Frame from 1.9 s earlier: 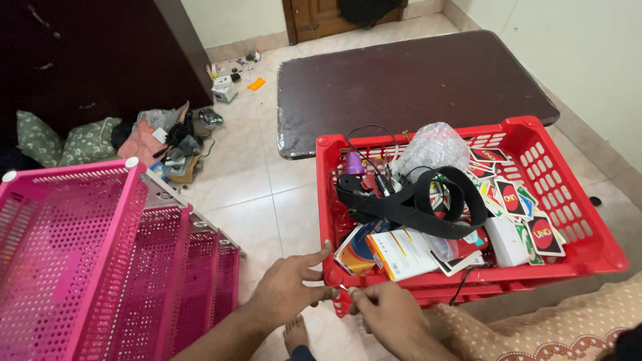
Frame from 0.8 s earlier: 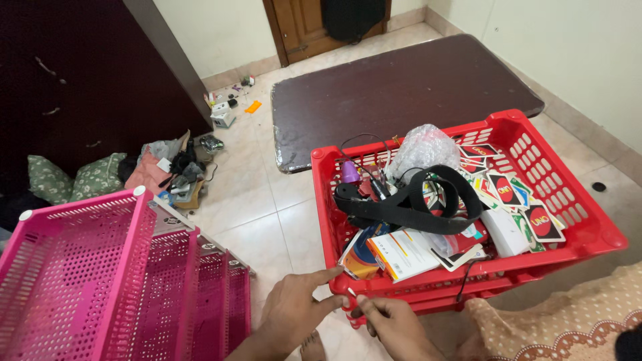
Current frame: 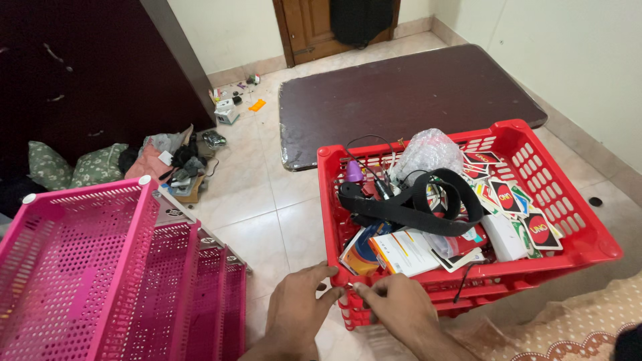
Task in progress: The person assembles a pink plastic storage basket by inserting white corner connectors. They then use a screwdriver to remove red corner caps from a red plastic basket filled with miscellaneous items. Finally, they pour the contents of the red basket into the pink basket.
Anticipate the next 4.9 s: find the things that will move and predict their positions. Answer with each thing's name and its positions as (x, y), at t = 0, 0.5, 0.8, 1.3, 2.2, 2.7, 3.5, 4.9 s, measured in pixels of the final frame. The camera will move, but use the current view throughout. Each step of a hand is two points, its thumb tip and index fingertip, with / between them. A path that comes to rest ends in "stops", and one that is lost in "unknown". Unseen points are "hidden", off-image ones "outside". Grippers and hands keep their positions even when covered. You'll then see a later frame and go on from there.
small screwdriver with clear handle: (355, 286) (352, 286) (370, 289) (357, 248) (354, 203) (375, 187) (358, 175) (348, 167)
red corner cap: (342, 280) (341, 276) (340, 275) (313, 218) (312, 132) (302, 154) stops
left hand: (339, 291)/(335, 265) (341, 289)/(334, 270) (341, 289)/(333, 272) (320, 232)/(310, 223) (315, 143)/(310, 138) (326, 141)/(307, 120) (340, 164)/(338, 147) (334, 163)/(332, 151)
right hand: (358, 288)/(372, 309) (361, 289)/(358, 315) (363, 293)/(360, 317) (344, 248)/(347, 255) (345, 198)/(354, 201) (362, 183)/(375, 187) (360, 179)/(363, 177) (348, 168)/(356, 169)

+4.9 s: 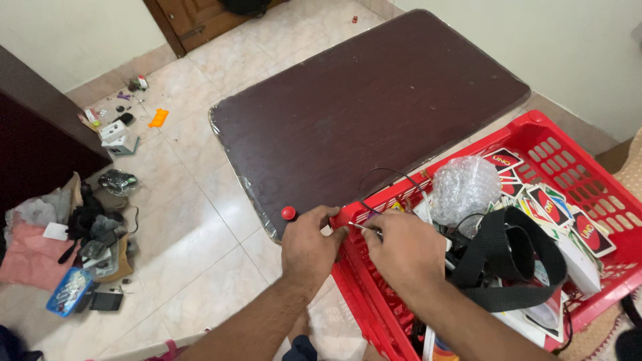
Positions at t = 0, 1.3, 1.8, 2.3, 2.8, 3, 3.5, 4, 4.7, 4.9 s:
small screwdriver with clear handle: (363, 228) (357, 231) (351, 228) (352, 232) (360, 229) (355, 239) (362, 238) (406, 225) (615, 311) outside
red corner cap: (342, 216) (336, 220) (334, 220) (333, 222) (289, 206) (274, 199) (278, 192) (279, 216) stops
left hand: (345, 229)/(335, 210) (342, 231)/(330, 211) (339, 230)/(328, 211) (338, 230)/(328, 217) (298, 209)/(286, 201) (281, 207)/(273, 199) (285, 199)/(275, 189) (297, 191)/(283, 176) (526, 266)/(520, 246) (591, 296)/(578, 270)
right hand: (367, 233)/(373, 227) (359, 234)/(358, 234) (357, 230)/(356, 229) (355, 235)/(349, 240) (364, 230)/(365, 228) (360, 240)/(362, 237) (365, 242)/(366, 240) (403, 229)/(403, 226) (619, 314)/(611, 312) outside

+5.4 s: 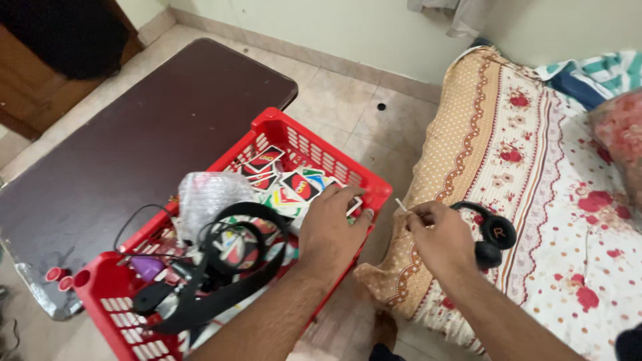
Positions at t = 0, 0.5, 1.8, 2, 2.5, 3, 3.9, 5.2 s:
small screwdriver with clear handle: (407, 211) (401, 195) (417, 181) (413, 175) (411, 165) (413, 199) (398, 193) (392, 189)
left hand: (369, 214)/(360, 194) (388, 199)/(376, 176) (365, 174)/(363, 179) (355, 160)/(363, 163) (371, 160)/(380, 156) (378, 178)/(372, 178) (378, 194)/(370, 178) (380, 199)/(372, 178)
right hand: (410, 219)/(413, 218) (405, 198)/(408, 197) (422, 185)/(425, 183) (422, 181)/(421, 183) (413, 163)/(407, 168) (417, 205)/(414, 198) (403, 198)/(400, 192) (395, 194)/(390, 192)

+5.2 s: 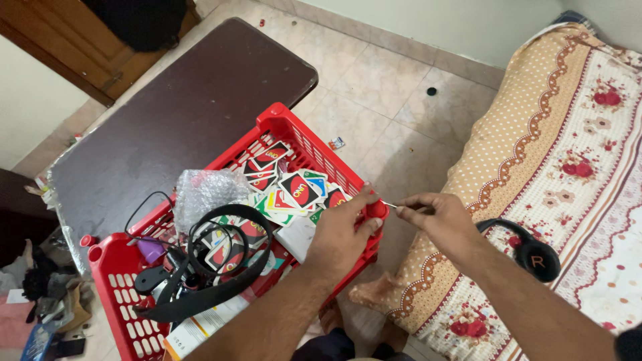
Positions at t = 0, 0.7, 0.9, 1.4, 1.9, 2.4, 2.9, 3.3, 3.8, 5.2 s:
small screwdriver with clear handle: (399, 208) (392, 184) (341, 173) (167, 203) (88, 223) (99, 218) (164, 198) (271, 150) (311, 105) (287, 110)
red corner cap: (376, 209) (323, 180) (247, 171) (8, 235) (59, 211) (79, 205) (72, 212) (67, 219) stops
left hand: (377, 222)/(373, 196) (341, 187)/(327, 170) (281, 174)/(264, 158) (69, 222)/(52, 220) (106, 213)/(98, 202) (117, 211)/(108, 197) (114, 174)/(77, 152) (197, 154)/(190, 129) (261, 121)/(255, 94) (258, 120)/(256, 105)
right hand: (401, 214)/(397, 210) (389, 187)/(391, 180) (337, 176)/(336, 163) (157, 207)/(159, 196) (85, 228)/(90, 218) (90, 222)/(98, 212) (150, 199)/(159, 186) (259, 151)/(266, 144) (310, 111)/(315, 106) (286, 111)/(284, 108)

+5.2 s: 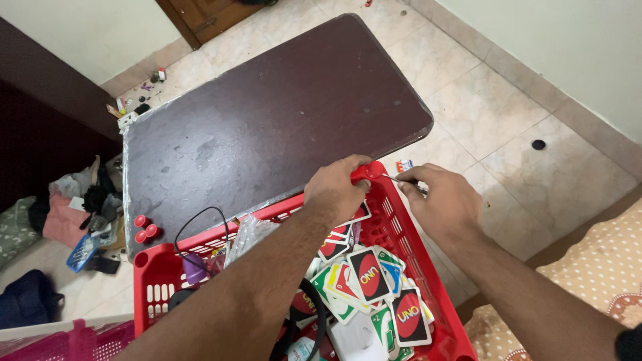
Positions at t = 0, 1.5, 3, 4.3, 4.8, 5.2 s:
small screwdriver with clear handle: (405, 183) (404, 167) (188, 225) (226, 179) (238, 135) (245, 140)
red corner cap: (375, 169) (348, 166) (154, 189) (141, 205) stops
left hand: (368, 185)/(369, 162) (357, 173)/(346, 161) (166, 198)/(156, 185) (181, 186)/(189, 183) (208, 146)/(216, 147) (213, 146)/(222, 145)
right hand: (404, 185)/(402, 177) (400, 169)/(400, 162) (181, 234)/(185, 225) (251, 231)/(269, 192) (293, 247)/(298, 225) (298, 253)/(302, 236)

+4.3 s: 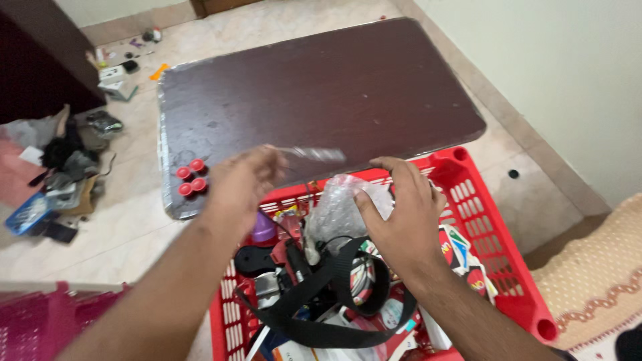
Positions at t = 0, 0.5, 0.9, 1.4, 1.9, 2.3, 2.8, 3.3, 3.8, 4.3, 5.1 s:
small screwdriver with clear handle: (313, 153) (293, 122) (296, 128) (267, 153) stops
left hand: (267, 153)/(273, 152) (259, 127)/(266, 129) (263, 128)/(271, 130) (203, 178)/(208, 178) outside/(203, 360) outside outside outside outside outside/(265, 348) outside/(268, 314)
right hand: (358, 198)/(376, 166) (389, 219)/(393, 201) (393, 225)/(394, 211) (383, 225)/(382, 210) (226, 356)/(219, 333) outside outside/(251, 360) outside outside outside outside/(279, 332)

